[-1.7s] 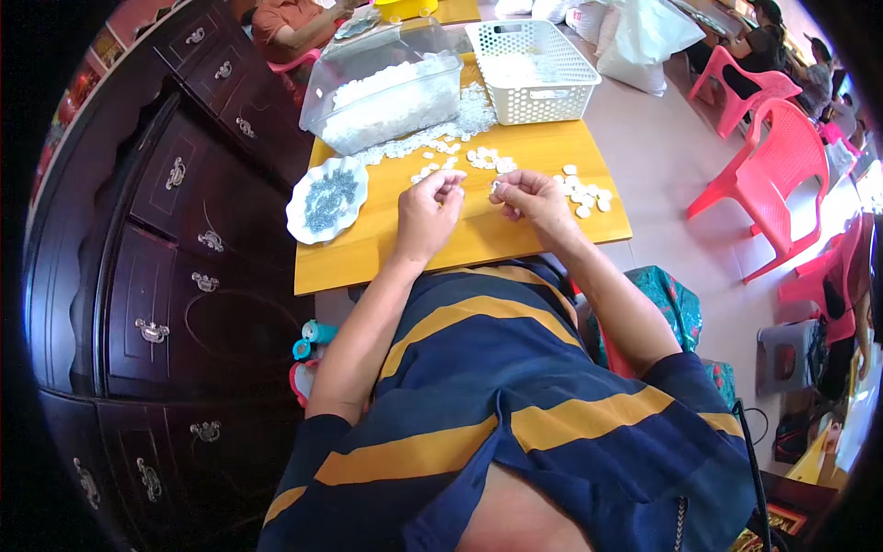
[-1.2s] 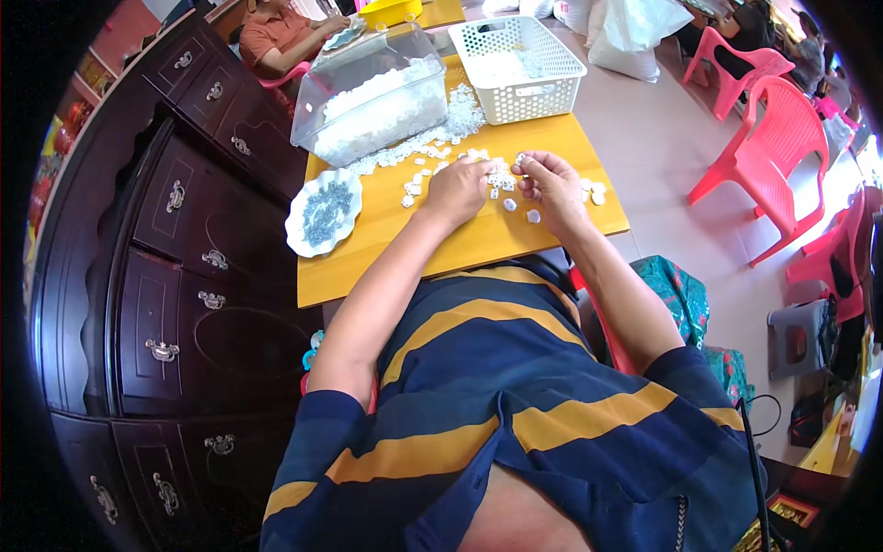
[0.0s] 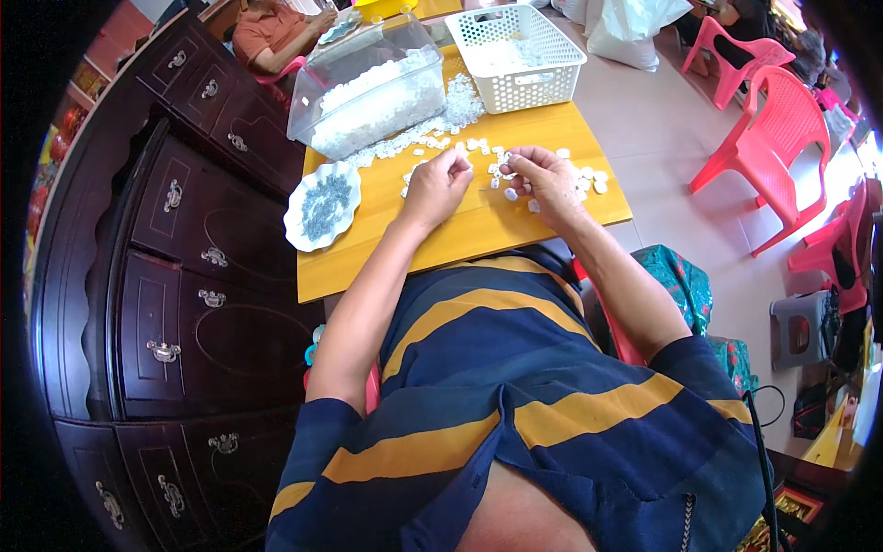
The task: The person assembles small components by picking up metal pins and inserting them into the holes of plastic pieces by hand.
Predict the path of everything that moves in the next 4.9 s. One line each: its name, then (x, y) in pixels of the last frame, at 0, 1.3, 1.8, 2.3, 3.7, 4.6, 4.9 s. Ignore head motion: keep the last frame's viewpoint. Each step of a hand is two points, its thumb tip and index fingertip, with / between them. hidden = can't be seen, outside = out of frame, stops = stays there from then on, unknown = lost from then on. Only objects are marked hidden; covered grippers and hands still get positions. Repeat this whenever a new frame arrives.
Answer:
small white plastic piece: (506, 164) (478, 187) (476, 193) (474, 194) (483, 183) (481, 169) (473, 185)
left hand: (470, 173)/(465, 170) (443, 189)/(455, 185) (450, 194)/(463, 183) (455, 195)/(464, 185) (461, 200)/(464, 191) (501, 230)/(501, 223) (451, 192)/(453, 182)
right hand: (513, 156)/(507, 158) (483, 185)/(478, 183) (481, 191)/(477, 190) (479, 195)/(474, 193) (488, 183)/(483, 182) (486, 168)/(482, 167) (478, 180)/(475, 179)

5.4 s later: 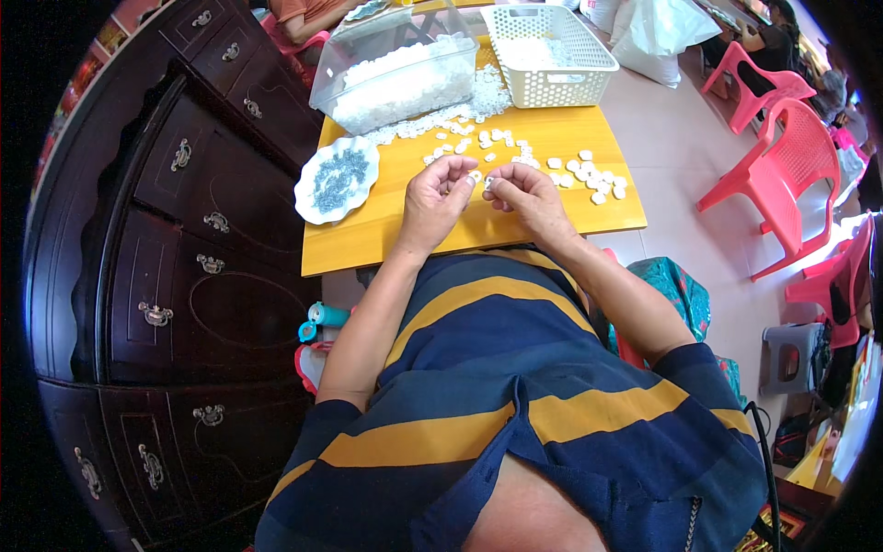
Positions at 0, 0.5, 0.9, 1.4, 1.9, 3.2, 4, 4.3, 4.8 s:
left hand: (472, 180)/(474, 167) (474, 181)/(476, 169) (475, 182)/(477, 172) (480, 188)/(482, 176) (494, 198)/(491, 173) (489, 197)/(489, 177) stops

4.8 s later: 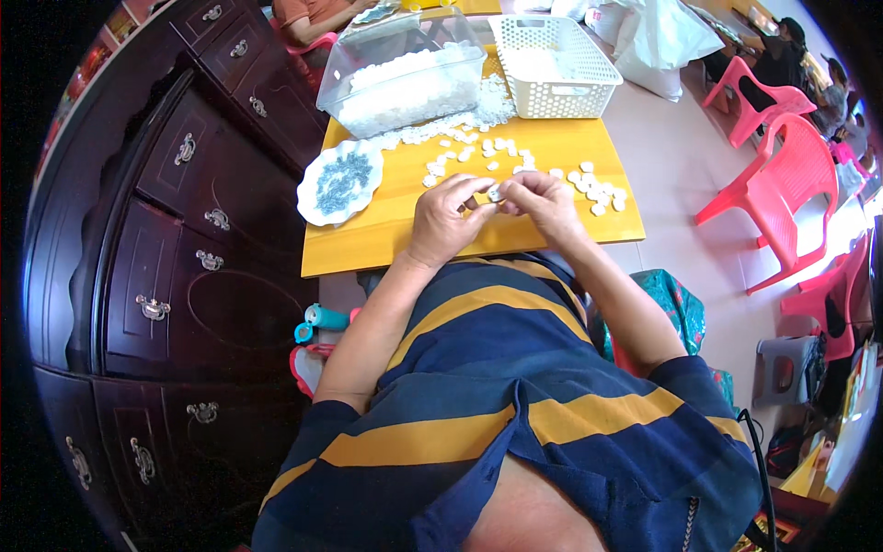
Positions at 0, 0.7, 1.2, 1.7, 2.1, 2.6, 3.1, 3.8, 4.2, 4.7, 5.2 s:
small white plastic piece: (495, 193) (566, 201) hidden hidden hidden hidden hidden hidden hidden hidden hidden
small white plastic piece: (493, 192) (564, 203) hidden hidden hidden hidden hidden hidden hidden hidden hidden
left hand: (488, 202)/(489, 185) (506, 189)/(505, 185) (497, 186)/(491, 185) (493, 184)/(486, 185) (490, 180)/(487, 180) (477, 169)/(474, 170) (480, 171)/(478, 173) (481, 171)/(483, 167) (485, 175)/(486, 167) stops
right hand: (507, 185)/(504, 197) (571, 198)/(579, 198) (538, 176)/(546, 175) (519, 179)/(532, 179) (519, 175)/(527, 174) (514, 166)/(516, 165) (509, 173)/(506, 164) (496, 182)/(501, 170) stops

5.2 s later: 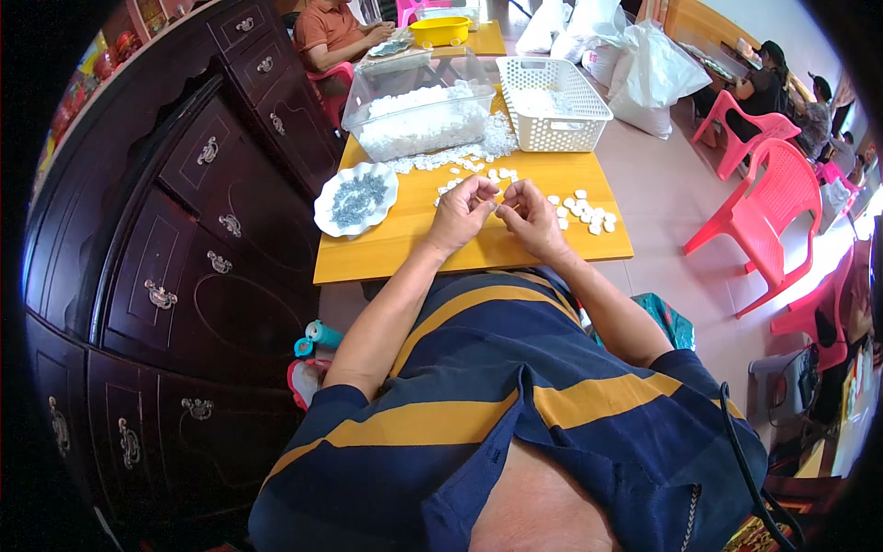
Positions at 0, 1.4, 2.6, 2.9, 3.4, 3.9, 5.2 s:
left hand: (494, 202)/(496, 189) (479, 219)/(473, 219) (489, 207)/(489, 198) (489, 206)/(488, 197) (489, 208)/(489, 199) (488, 206)/(488, 197) (440, 201)/(438, 196)

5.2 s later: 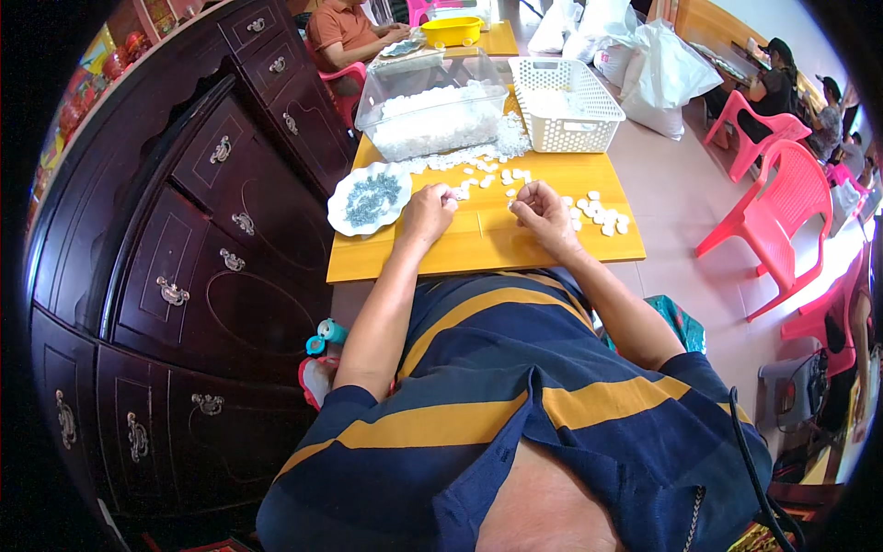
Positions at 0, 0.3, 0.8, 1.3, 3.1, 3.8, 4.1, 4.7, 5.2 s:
small white plastic piece: (512, 204) (513, 202) (516, 200) (528, 192) (509, 204) stops
small white plastic piece: (454, 195) (464, 187) (484, 185) hidden (497, 196) (500, 200) stops
left hand: (453, 202)/(450, 197) (458, 191)/(458, 189) (484, 196)/(482, 196) (538, 243)/(542, 235) (501, 205)/(503, 188) (505, 207)/(507, 192) (508, 210)/(510, 198) stops
right hand: (514, 205)/(520, 202) (514, 204)/(520, 201) (516, 199)/(521, 197) (530, 190)/(534, 187) (513, 203)/(516, 197) (514, 203)/(518, 199) (512, 203)/(513, 198) (513, 202)/(511, 206) (511, 202)/(509, 206)

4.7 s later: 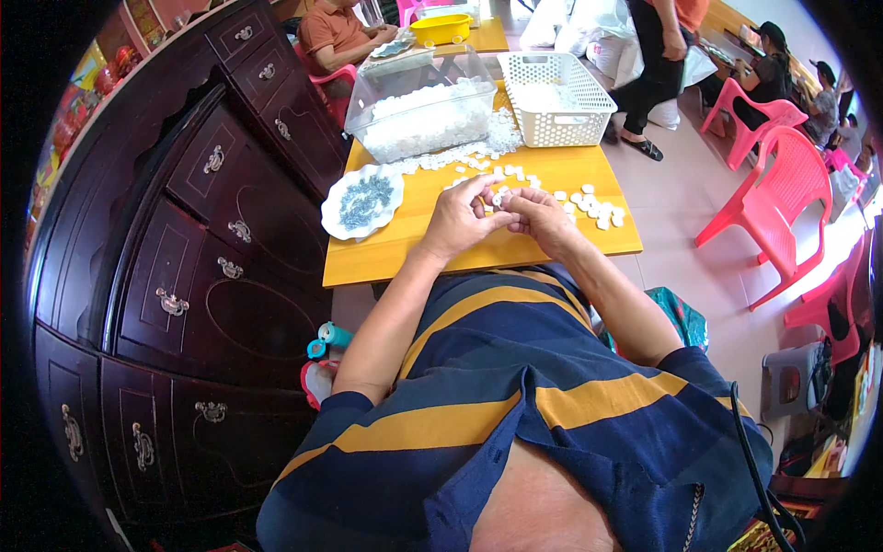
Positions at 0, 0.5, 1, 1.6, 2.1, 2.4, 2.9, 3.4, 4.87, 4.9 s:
left hand: (507, 214)/(503, 187) (503, 209)/(501, 193) (500, 210)/(501, 194) (500, 209)/(501, 194) (498, 208)/(501, 193) (497, 208)/(500, 191) (500, 210)/(504, 190) (501, 212)/(503, 195) (488, 203)/(497, 195) (486, 200)/(494, 192)

